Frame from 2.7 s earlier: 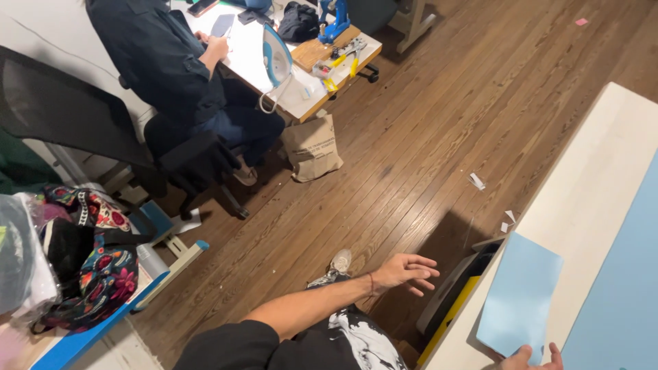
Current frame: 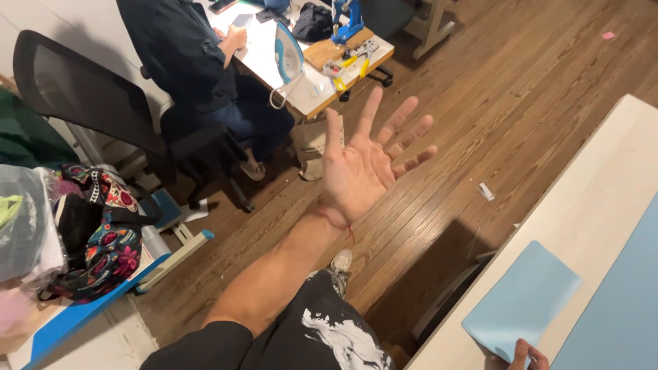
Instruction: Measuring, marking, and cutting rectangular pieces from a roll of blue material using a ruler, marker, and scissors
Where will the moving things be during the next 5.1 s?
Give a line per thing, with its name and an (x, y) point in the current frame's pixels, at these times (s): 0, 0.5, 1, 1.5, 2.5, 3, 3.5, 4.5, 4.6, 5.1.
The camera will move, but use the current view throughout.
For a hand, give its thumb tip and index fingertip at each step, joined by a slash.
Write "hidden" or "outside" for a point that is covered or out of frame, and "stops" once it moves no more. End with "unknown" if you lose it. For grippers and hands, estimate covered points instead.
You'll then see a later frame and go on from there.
left hand: (329, 111)/(381, 85) (338, 147)/(369, 142) (335, 149)/(368, 144) (340, 153)/(375, 148) (431, 228)/(437, 221) (291, 311)/(384, 342) (400, 34)/(507, 15) outside (430, 55)/(504, 33) (406, 147)/(434, 147)

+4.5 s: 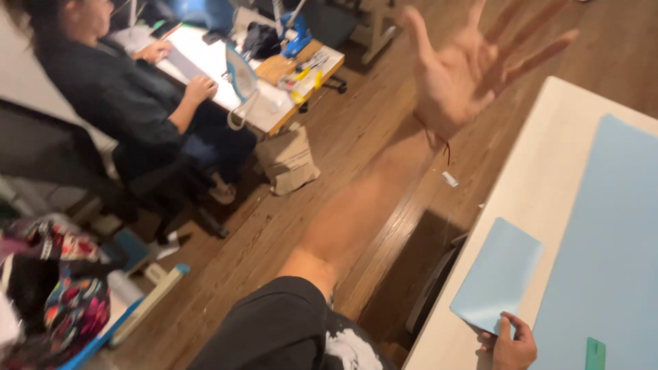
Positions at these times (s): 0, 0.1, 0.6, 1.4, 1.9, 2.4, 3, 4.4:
small light blue rectangular piece: (498, 275) (499, 275) (497, 276) (501, 283) (498, 292) (493, 297) (498, 298) (491, 295)
left hand: (400, 13)/outside (377, 67)/(438, 40) (369, 153)/(395, 149) (354, 153)/(380, 149) (457, 218)/(457, 209) (465, 246)/(503, 245) (481, 251)/(506, 243) (465, 244)/(505, 243)
right hand: (505, 317)/(502, 316) (505, 319)/(502, 318) (504, 323)/(500, 317) (514, 335)/(530, 337) (507, 351)/(525, 354) (495, 360)/outside (488, 351)/outside (477, 357)/(508, 366)

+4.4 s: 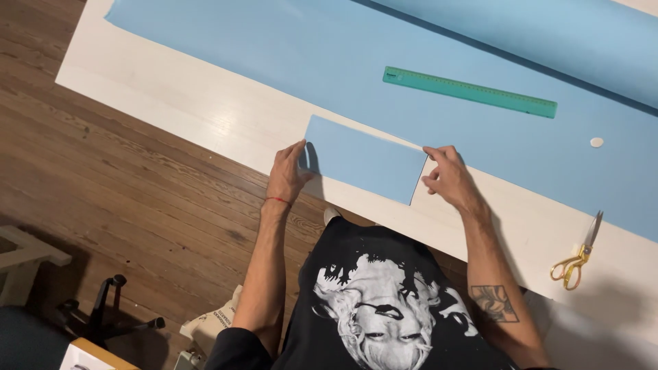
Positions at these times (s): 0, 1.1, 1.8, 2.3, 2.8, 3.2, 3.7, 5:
small light blue rectangular piece: (363, 159) (363, 164) (363, 139) (356, 130) (366, 138) (366, 132) (362, 152) (370, 189)
left hand: (312, 179)/(305, 141) (329, 199)/(298, 164) (355, 297)/(312, 238) outside/(407, 318) outside outside/(135, 353) (389, 285)/(374, 216) (371, 209)/(360, 198)
right hand: (424, 179)/(425, 149) (412, 165)/(408, 142) (387, 153)/(403, 127) (387, 146)/(392, 110) (388, 151)/(399, 120) (387, 147)/(402, 119) (389, 169)/(390, 134) (375, 194)/(365, 171)

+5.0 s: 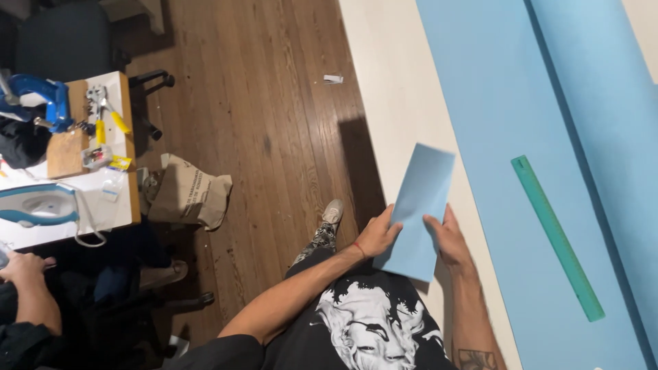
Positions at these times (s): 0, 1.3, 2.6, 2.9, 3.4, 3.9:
small light blue rectangular piece: (418, 211) (483, 203) (477, 214) (448, 191) (414, 156) (353, 84)
left hand: (402, 223)/(403, 209) (414, 216)/(442, 197) (419, 223)/(434, 211) (428, 228)/(416, 223) (400, 185)/(394, 186) (301, 135)/(320, 92)
right hand: (419, 217)/(428, 197) (444, 207)/(445, 196) (452, 244)/(453, 241) (435, 208)/(445, 205) (409, 172)/(416, 167) (344, 107)/(346, 107)

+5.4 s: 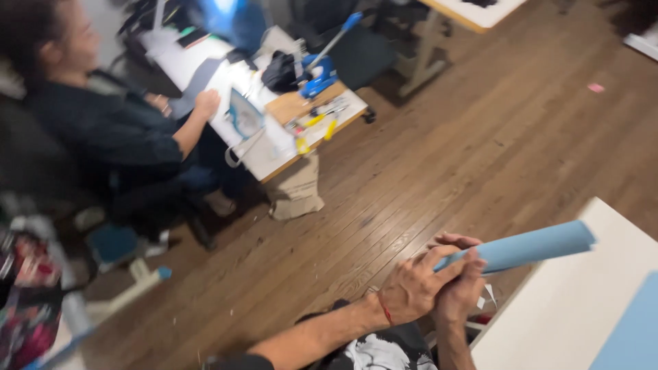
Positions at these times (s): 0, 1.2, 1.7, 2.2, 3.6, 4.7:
small light blue rectangular piece: (514, 251) (601, 163) (654, 93) outside outside outside
left hand: (448, 277)/(474, 254) (591, 203)/(568, 202) (599, 151)/(603, 147) (641, 87)/(614, 86) outside outside
right hand: (481, 258)/(456, 243) (626, 139)/(609, 140) outside outside outside outside

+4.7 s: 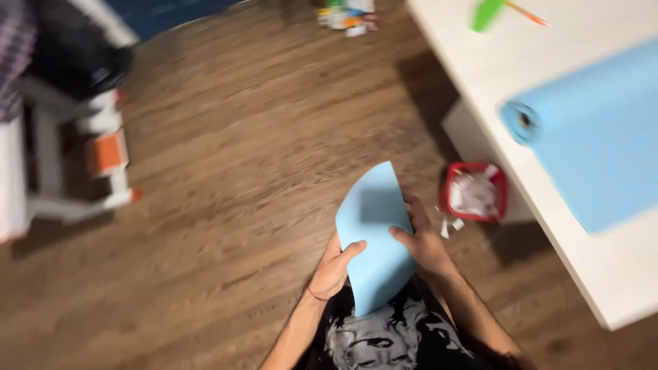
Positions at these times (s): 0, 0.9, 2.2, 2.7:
small light blue rectangular piece: (374, 236) (490, 216) outside outside
left hand: (367, 243)/(364, 217) (485, 199)/(511, 200) outside outside/(560, 6)
right hand: (389, 229)/(399, 195) (497, 220)/(511, 194) (561, 109)/(566, 110) (561, 116)/(563, 118)

